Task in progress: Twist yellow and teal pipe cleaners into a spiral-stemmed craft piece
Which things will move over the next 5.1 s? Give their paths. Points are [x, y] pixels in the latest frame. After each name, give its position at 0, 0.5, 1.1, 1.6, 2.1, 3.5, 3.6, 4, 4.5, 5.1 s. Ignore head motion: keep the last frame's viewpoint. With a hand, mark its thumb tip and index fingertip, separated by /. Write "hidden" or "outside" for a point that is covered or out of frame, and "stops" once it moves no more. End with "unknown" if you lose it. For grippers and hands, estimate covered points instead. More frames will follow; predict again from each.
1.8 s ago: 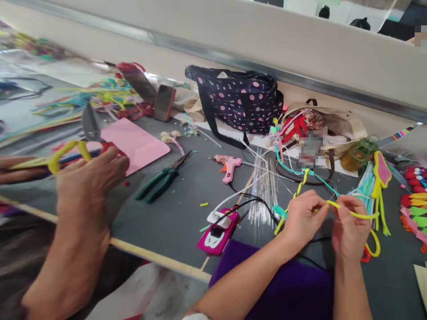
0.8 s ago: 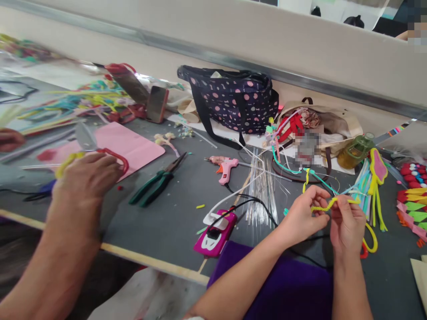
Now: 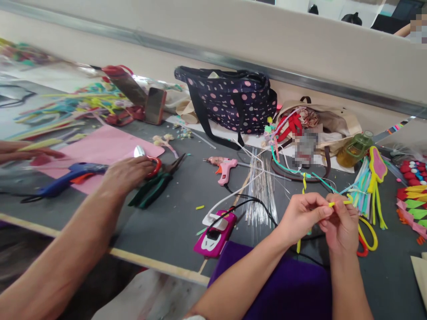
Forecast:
yellow and teal pipe cleaner craft piece: [310, 204] [315, 208] [327, 199] [316, 221] [310, 215] [315, 229] [315, 229] [313, 227] [314, 229] [316, 232]
left hand: [336, 210]/[330, 215] [344, 217]/[331, 209] [331, 205]/[329, 208] [332, 202]/[326, 208] [315, 188]/[310, 192] [320, 197]/[316, 199] [319, 195]/[316, 198] [318, 193]/[315, 194] [320, 195]/[319, 198] [320, 197]/[316, 200]
right hand: [337, 201]/[333, 207] [339, 200]/[337, 204] [333, 202]/[332, 204] [334, 198]/[332, 199] [347, 197]/[346, 190] [329, 207]/[326, 196] [323, 208]/[324, 190] [325, 207]/[319, 195] [326, 203]/[326, 197] [336, 196]/[333, 195]

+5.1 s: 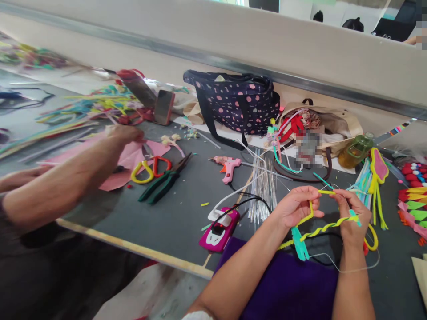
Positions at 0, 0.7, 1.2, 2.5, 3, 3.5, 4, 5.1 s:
yellow and teal pipe cleaner craft piece: [316, 229] [317, 231] [317, 229] [318, 240] [319, 237] [319, 234] [318, 222] [309, 187]
left hand: [320, 196]/[317, 198] [321, 197]/[319, 199] [321, 195]/[319, 197] [335, 227]/[335, 227] [335, 225]/[336, 223] [333, 219]/[335, 219] [318, 187]/[318, 189] [300, 174]/[304, 179]
right hand: [337, 195]/[334, 194] [335, 199]/[334, 202] [332, 203]/[328, 208] [340, 206]/[341, 211] [341, 208]/[342, 214] [344, 206]/[344, 208] [346, 192]/[339, 192] [311, 199]/[309, 194]

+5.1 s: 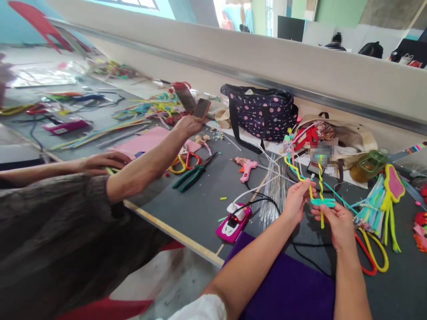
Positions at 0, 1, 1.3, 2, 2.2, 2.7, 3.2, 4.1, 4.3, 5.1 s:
yellow and teal pipe cleaner craft piece: [319, 194] [324, 192] [323, 191] [329, 190] [328, 195] [325, 203] [324, 205] [320, 202] [319, 207] [332, 228]
left hand: [311, 180]/[315, 186] [307, 177]/[307, 177] [308, 177]/[305, 177] [308, 177]/[305, 181] [303, 175]/[301, 176] [310, 179]/[310, 184] [307, 178]/[307, 184] [307, 178]/[306, 178] [310, 181]/[309, 181] [337, 210]/[336, 211]
right hand: [320, 205]/[318, 202] [331, 206]/[330, 206] [332, 207]/[331, 207] [339, 204]/[339, 205] [340, 209]/[340, 209] [340, 215]/[340, 220] [337, 216]/[339, 221] [324, 220]/[321, 217] [353, 206]/[349, 201] [338, 205]/[341, 197]

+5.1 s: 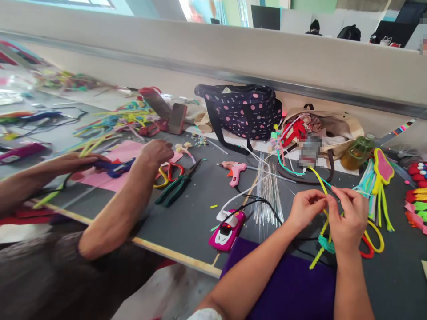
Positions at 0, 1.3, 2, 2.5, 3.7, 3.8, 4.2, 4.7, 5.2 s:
yellow and teal pipe cleaner craft piece: [326, 220] [324, 222] [322, 220] [318, 218] [315, 223] stops
left hand: [330, 202]/[329, 203] [324, 195]/[323, 197] [323, 194]/[321, 197] [321, 195]/[318, 197] [314, 196]/[315, 197] [317, 195]/[316, 198] [317, 195]/[315, 199] [314, 196]/[311, 200] [323, 193]/[318, 200]
right hand: [329, 197]/[332, 188] [336, 194]/[336, 196] [335, 194]/[336, 190] [338, 194]/[337, 187] [335, 194]/[336, 191] [336, 194]/[336, 191] [337, 196]/[336, 188] [335, 196]/[334, 188] [336, 195]/[334, 193]

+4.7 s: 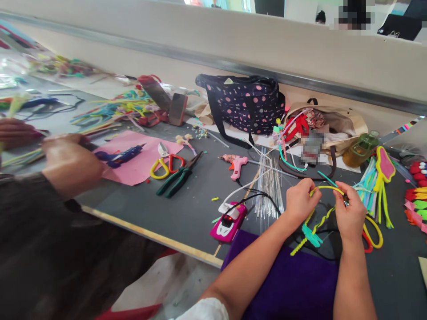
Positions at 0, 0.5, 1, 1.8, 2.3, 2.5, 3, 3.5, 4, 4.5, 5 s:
left hand: [316, 191]/[313, 195] [325, 189]/[320, 196] [318, 189]/[325, 194] [321, 192]/[325, 192] [323, 188]/[321, 193] [324, 188]/[321, 193] [324, 188]/[321, 193] [328, 195]/[321, 195] [331, 197]/[324, 198] [333, 201]/[328, 201] [338, 204]/[331, 205]
right hand: [338, 192]/[336, 184] [338, 191]/[336, 189] [337, 190]/[334, 189] [338, 190]/[336, 187] [347, 193]/[341, 185] [341, 192]/[340, 183] [350, 192]/[346, 183] [345, 190]/[345, 189] [338, 191]/[343, 182] [332, 193]/[333, 188] [340, 193]/[334, 190]

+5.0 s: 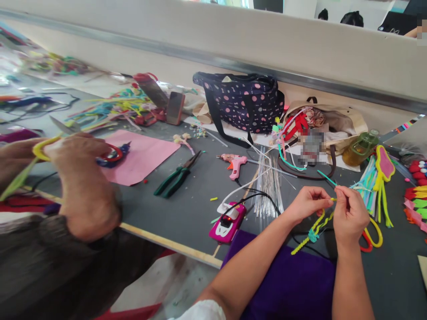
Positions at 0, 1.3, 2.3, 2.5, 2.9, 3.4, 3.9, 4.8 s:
left hand: [338, 203]/[331, 205] [333, 203]/[332, 200] [327, 198]/[321, 197] [328, 198]/[322, 198] [326, 197]/[322, 198] stops
right hand: [340, 193]/[334, 190] [350, 190]/[352, 182] [337, 189]/[333, 187] [337, 189]/[332, 187] [336, 189]/[331, 187] [327, 191]/[327, 183] [327, 191]/[324, 188] [328, 192]/[326, 191]

